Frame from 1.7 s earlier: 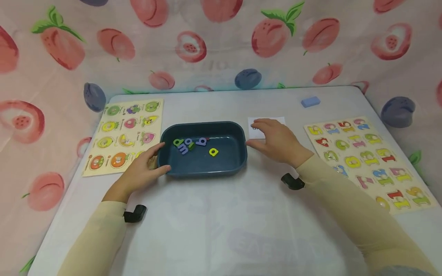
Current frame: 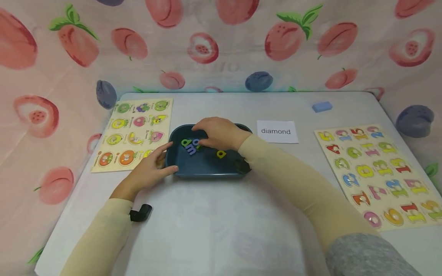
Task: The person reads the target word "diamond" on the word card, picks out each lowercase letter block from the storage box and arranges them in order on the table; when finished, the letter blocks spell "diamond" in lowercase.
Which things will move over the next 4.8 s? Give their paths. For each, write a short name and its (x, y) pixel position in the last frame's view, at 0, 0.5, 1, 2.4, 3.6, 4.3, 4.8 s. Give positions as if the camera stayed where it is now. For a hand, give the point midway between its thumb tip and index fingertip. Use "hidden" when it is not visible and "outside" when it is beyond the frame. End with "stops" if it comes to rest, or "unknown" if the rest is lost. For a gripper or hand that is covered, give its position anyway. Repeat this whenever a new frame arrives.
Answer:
green letter d block: (186, 143) (186, 143) (185, 142) (186, 152) (193, 141) (224, 133) (247, 129)
right hand: (197, 137) (189, 142) (187, 147) (185, 153) (192, 141) (224, 132) (248, 129)

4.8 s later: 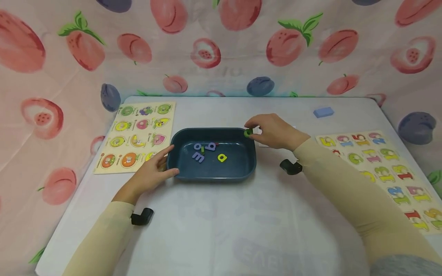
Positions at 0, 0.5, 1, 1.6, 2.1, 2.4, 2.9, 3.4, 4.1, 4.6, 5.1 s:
green letter d block: (248, 133) (265, 136) (268, 140) (265, 145) stops
right hand: (248, 132) (265, 135) (269, 139) (266, 143) (264, 145) (264, 145) (267, 144) (266, 145) (254, 134) (229, 143) (215, 148)

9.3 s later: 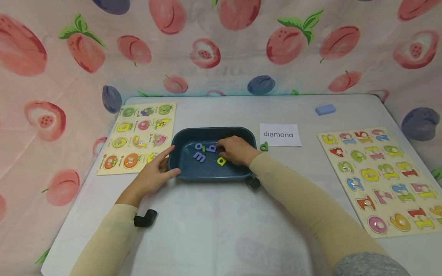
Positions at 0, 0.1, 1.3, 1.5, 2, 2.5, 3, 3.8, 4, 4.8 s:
red letter i block: (219, 146) (219, 145) (261, 130) (268, 133) (273, 142) (271, 144) stops
right hand: (219, 150) (218, 150) (261, 133) (269, 134) (273, 143) (271, 144) (271, 145) (271, 146) (271, 145) (261, 127)

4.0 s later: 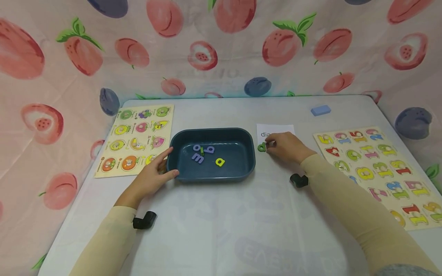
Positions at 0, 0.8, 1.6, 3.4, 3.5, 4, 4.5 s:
yellow letter a block: (220, 162) (220, 162) (220, 162) (219, 158) (219, 158) (217, 156) (217, 153)
right hand: (268, 145) (258, 127) (222, 140) (219, 156) (219, 156) (219, 155) (219, 152)

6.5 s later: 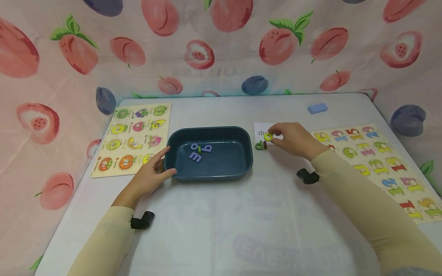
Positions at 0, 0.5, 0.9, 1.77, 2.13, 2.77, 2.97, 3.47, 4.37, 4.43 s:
right hand: (271, 137) (275, 141) (274, 143) (274, 145) (274, 145) (275, 144) (274, 144) (274, 143) (240, 144) (234, 147)

